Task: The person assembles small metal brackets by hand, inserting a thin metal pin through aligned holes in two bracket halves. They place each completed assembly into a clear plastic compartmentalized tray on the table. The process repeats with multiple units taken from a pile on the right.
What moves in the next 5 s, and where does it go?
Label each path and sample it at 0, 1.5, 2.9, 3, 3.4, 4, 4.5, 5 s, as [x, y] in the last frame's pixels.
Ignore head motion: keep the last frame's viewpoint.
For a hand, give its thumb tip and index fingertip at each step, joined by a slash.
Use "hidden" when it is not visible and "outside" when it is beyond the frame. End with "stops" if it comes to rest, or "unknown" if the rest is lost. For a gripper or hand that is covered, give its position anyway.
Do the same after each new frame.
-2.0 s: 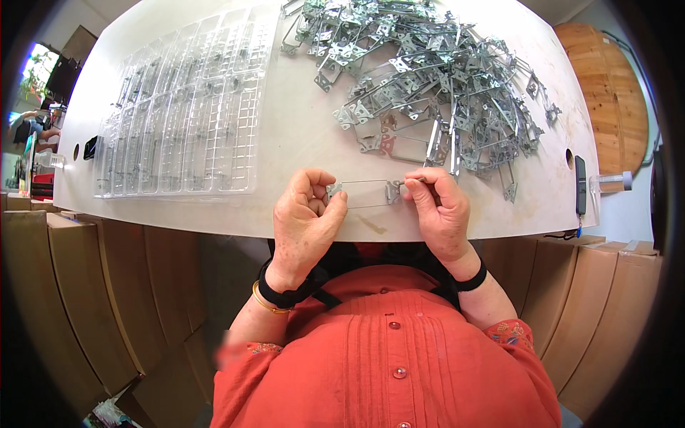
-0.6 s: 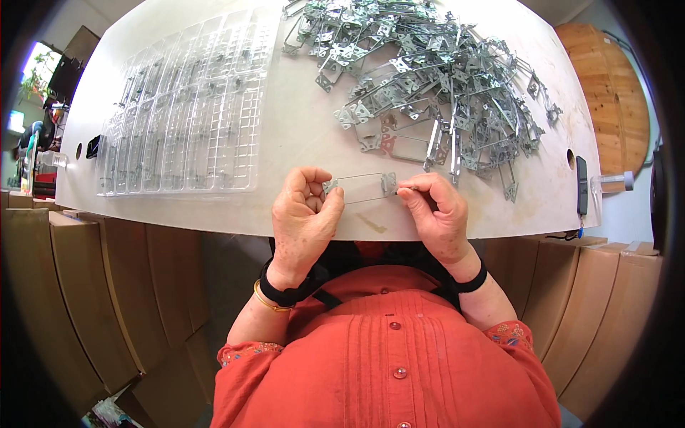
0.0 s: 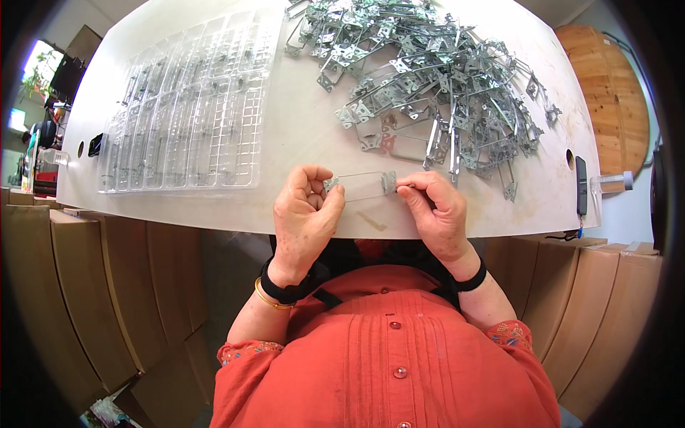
silver metal bracket assembly: [361, 186] [362, 196] [356, 186] [357, 187] [366, 194] [383, 200] stops
thin metal pin: [397, 188] [388, 204] [385, 185] [388, 184] [400, 176] [402, 181] stops
left hand: [338, 189]/[328, 177] [355, 190]/[341, 164] [352, 200]/[349, 165] [352, 202]/[350, 168] [359, 206]/[360, 175] [367, 220]/[378, 184] [370, 219]/[379, 188] [371, 222]/[382, 189]
right hand: [399, 190]/[406, 187] [390, 209]/[391, 202] [393, 193]/[391, 184] [394, 191]/[393, 182] [408, 176]/[407, 169] [406, 185]/[403, 170] [404, 184]/[400, 170] [403, 186]/[402, 175]

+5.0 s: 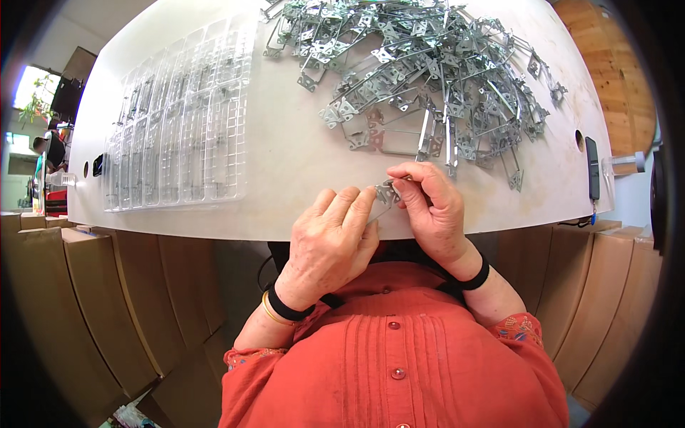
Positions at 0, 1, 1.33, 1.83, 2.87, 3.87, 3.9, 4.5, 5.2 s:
silver metal bracket assembly: [377, 203] [376, 204] [376, 205] [368, 202] [368, 202] [373, 198] [373, 198] [336, 189] [342, 189]
thin metal pin: [393, 179] [388, 182] [389, 181] [392, 190] [388, 189] [389, 190] [389, 190] [397, 194] [399, 194]
right hand: [397, 183]/[394, 172] [392, 181]/[394, 175] [394, 180]/[396, 172] [398, 191]/[397, 183] [390, 194]/[396, 187] [395, 192]/[399, 187] [395, 192]/[399, 187] [401, 187]/[403, 184] [402, 187]/[406, 185]

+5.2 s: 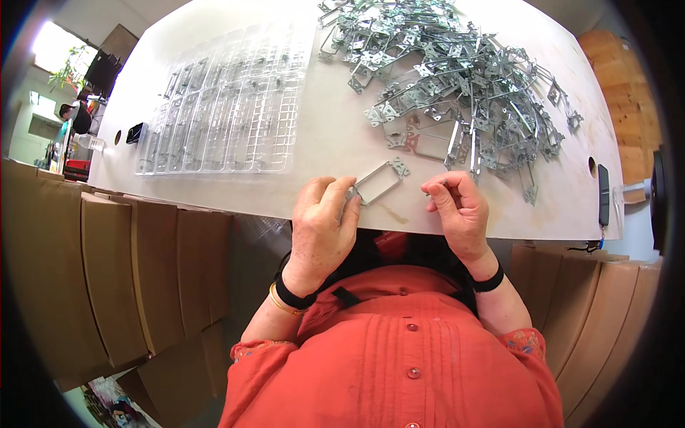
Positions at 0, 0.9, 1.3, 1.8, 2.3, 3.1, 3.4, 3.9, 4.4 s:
silver metal bracket assembly: [377, 182] [368, 176] [184, 136] [195, 137] [206, 138] [213, 134] [213, 135] [204, 142] [204, 142]
thin metal pin: [426, 194] [432, 193] [442, 200] hidden hidden hidden hidden hidden hidden
left hand: [355, 199]/[352, 179] [354, 201]/[354, 194] [187, 171]/[182, 168] [195, 160]/[189, 156] [206, 159]/[204, 151] [213, 162]/[211, 153] [214, 161]/[210, 153] [199, 156]/[188, 149] [211, 192]/[216, 212]
right hand: [430, 188]/[433, 186] [440, 185]/[441, 185] [449, 189]/[450, 189] [457, 188]/[459, 189] [462, 187]/[466, 189] stops

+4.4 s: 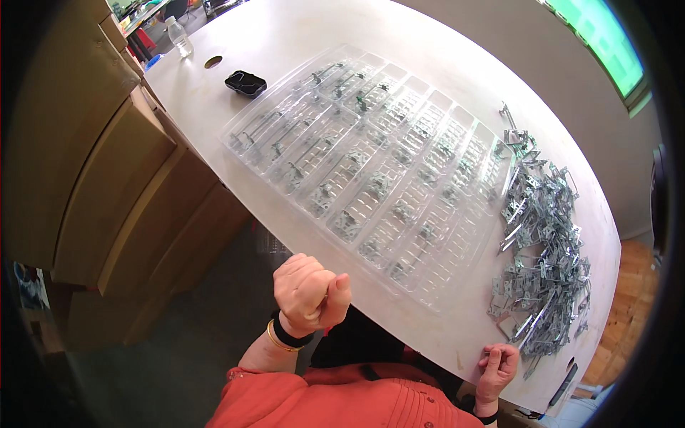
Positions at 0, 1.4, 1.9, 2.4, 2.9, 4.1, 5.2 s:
left hand: [343, 270]/[329, 288] [342, 261]/[326, 283] [335, 255]/[319, 280] [315, 234]/[316, 232] [361, 222]/[334, 181] [373, 249]/[346, 215] [436, 330]/[453, 321]
right hand: [498, 349]/[496, 351] [497, 353]/[497, 354] [493, 352]/[493, 352] [490, 351]/[490, 350] [490, 352]/[490, 352] [493, 352]/[492, 352] [480, 355]/[486, 353]

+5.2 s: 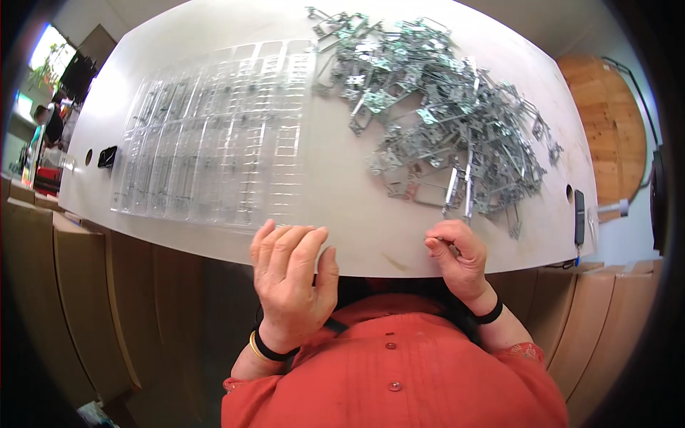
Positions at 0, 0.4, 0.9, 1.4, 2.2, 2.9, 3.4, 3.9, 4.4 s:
silver metal bracket assembly: [454, 190] [454, 190] [441, 182] [443, 184] [459, 183] [457, 169] [391, 239] [371, 230] [381, 238]
thin metal pin: [429, 241] [448, 245] [452, 245] stops
left hand: [323, 248]/[322, 230] [415, 236]/[416, 217] [434, 200]/[417, 196] [429, 199]/[416, 200] [449, 204]/[438, 205] [445, 191]/[438, 191] [364, 245]/[356, 244] [345, 249]/[335, 228] [357, 277]/[359, 246]
right hand: [427, 243]/[432, 238] [444, 249]/[448, 245] [450, 252]/[452, 247] [451, 252]/[453, 248] [452, 249]/[458, 242] [457, 246]/[462, 240] stops

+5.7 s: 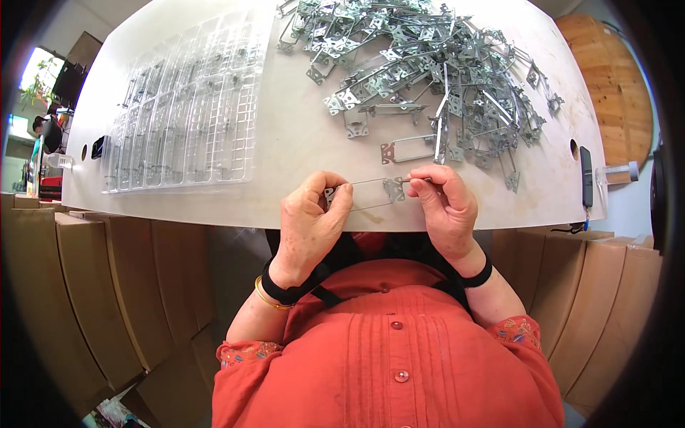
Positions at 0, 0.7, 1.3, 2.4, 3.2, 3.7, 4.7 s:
thin metal pin: [407, 181] [403, 178] [401, 180] [400, 179] [404, 184] [396, 191] [396, 190]
right hand: [413, 183]/[414, 175] [408, 181]/[408, 171] [406, 183]/[409, 175] [406, 182]/[407, 175] [409, 185]/[411, 176] [402, 191]/[404, 182] [400, 191]/[403, 184]

